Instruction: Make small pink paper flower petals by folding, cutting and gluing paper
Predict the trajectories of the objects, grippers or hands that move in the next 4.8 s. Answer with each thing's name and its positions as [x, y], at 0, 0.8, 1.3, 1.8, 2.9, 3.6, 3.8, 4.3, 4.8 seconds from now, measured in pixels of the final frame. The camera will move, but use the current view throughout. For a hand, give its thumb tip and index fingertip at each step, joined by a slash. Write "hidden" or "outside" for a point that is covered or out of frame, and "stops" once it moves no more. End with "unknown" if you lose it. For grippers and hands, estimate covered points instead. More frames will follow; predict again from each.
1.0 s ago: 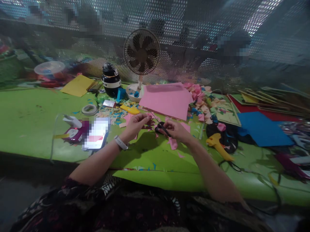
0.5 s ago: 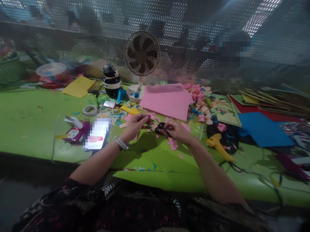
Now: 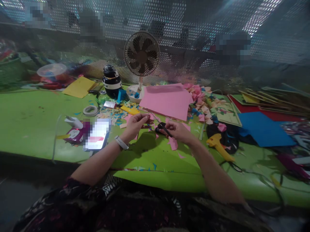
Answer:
black-handled scissors: [163, 126] [163, 126] [164, 125] [162, 126] [160, 113] [160, 116] stops
small folded pink paper petal: [151, 117] [150, 117] [149, 116] [151, 118] [147, 117] [153, 123] [154, 126] [157, 124] [156, 122]
pink paper petal cutout: [173, 144] [173, 144] [173, 144] [173, 144] [173, 144] [173, 145] [172, 147] [160, 132] [158, 127]
left hand: [152, 116]/[150, 118] [151, 115]/[148, 118] [150, 114]/[147, 117] [151, 116]/[150, 118] [146, 118]/[147, 115] [156, 123]/[154, 112] [158, 126]/[156, 124] [158, 126]/[156, 124] [156, 123]/[152, 114]
right hand: [158, 132]/[165, 131] [159, 133]/[166, 132] [159, 130]/[166, 131] [156, 132]/[163, 132] [164, 117]/[166, 115] [170, 138]/[177, 139] [169, 143]/[173, 142] [161, 124]/[163, 121] [157, 126]/[160, 122]

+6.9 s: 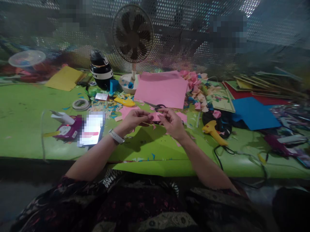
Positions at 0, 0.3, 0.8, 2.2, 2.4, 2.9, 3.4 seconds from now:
small folded pink paper petal: [155, 117] [155, 116] [156, 116] [152, 115] [147, 115] [149, 114] [153, 119]
left hand: [154, 117]/[152, 118] [153, 118]/[152, 118] [152, 118]/[151, 118] [148, 118]/[144, 117] [143, 117]/[141, 116] [148, 115]/[144, 115] [155, 119]/[152, 119]
right hand: [158, 116]/[157, 112] [158, 115]/[158, 111] [157, 117]/[158, 111] [157, 119]/[156, 113] [160, 116]/[160, 110] [163, 113]/[163, 110] [164, 110]/[164, 108]

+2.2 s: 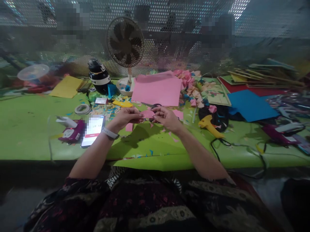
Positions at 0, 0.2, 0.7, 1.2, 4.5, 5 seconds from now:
left hand: [144, 116]/[141, 116] [140, 116]/[138, 116] [145, 115]/[141, 115] [152, 117]/[149, 118] stops
right hand: [152, 117]/[151, 112] [155, 114]/[155, 109] [158, 111]/[158, 108] [159, 108]/[159, 107] unknown

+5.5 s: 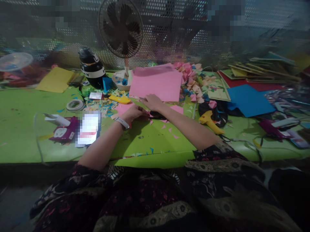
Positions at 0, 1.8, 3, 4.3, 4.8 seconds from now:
small folded pink paper petal: hidden hidden [150, 111] [145, 101] [143, 100]
left hand: [150, 115]/[149, 115] [155, 99]/[158, 95] [148, 115]/[148, 112] [142, 100]/[140, 103] [141, 100]/[139, 103]

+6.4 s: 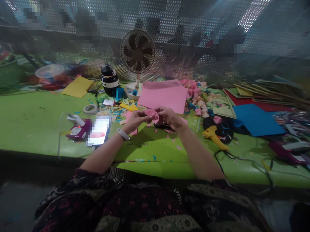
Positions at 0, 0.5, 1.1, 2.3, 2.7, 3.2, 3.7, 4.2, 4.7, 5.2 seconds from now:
small folded pink paper petal: [153, 115] [153, 116] [151, 114] [153, 112] [153, 112] [153, 112] [151, 112] [152, 112] [152, 112] [150, 109]
left hand: [154, 117]/[152, 118] [151, 113]/[150, 117] [152, 111]/[147, 108] [151, 114]/[150, 113] [150, 115]/[149, 114] [150, 113]/[148, 110] [150, 112]/[148, 108] [150, 112]/[150, 110] [150, 113]/[151, 110] [152, 116]/[153, 108]
right hand: [154, 115]/[152, 113] [154, 112]/[155, 114] [153, 114]/[155, 114] [154, 111]/[156, 112] [154, 111]/[156, 112] [155, 113]/[155, 106] [155, 113]/[153, 110] [155, 112]/[151, 111] [154, 111]/[151, 112] [151, 109]/[147, 107]

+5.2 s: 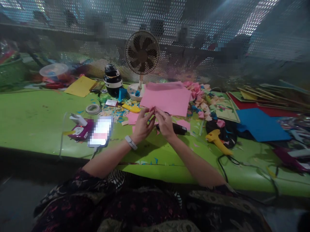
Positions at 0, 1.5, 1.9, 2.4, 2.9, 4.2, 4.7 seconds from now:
left hand: [154, 118]/[157, 110] [152, 113]/[153, 113] [151, 110]/[150, 112] [153, 112]/[152, 109] [152, 111]/[153, 110] [153, 113]/[156, 111] [149, 108]/[147, 109]
right hand: [154, 111]/[150, 109] [157, 109]/[158, 116] [156, 110]/[157, 115] [158, 107]/[156, 113] [158, 107]/[157, 115] [157, 117]/[158, 119] [161, 112]/[160, 111]

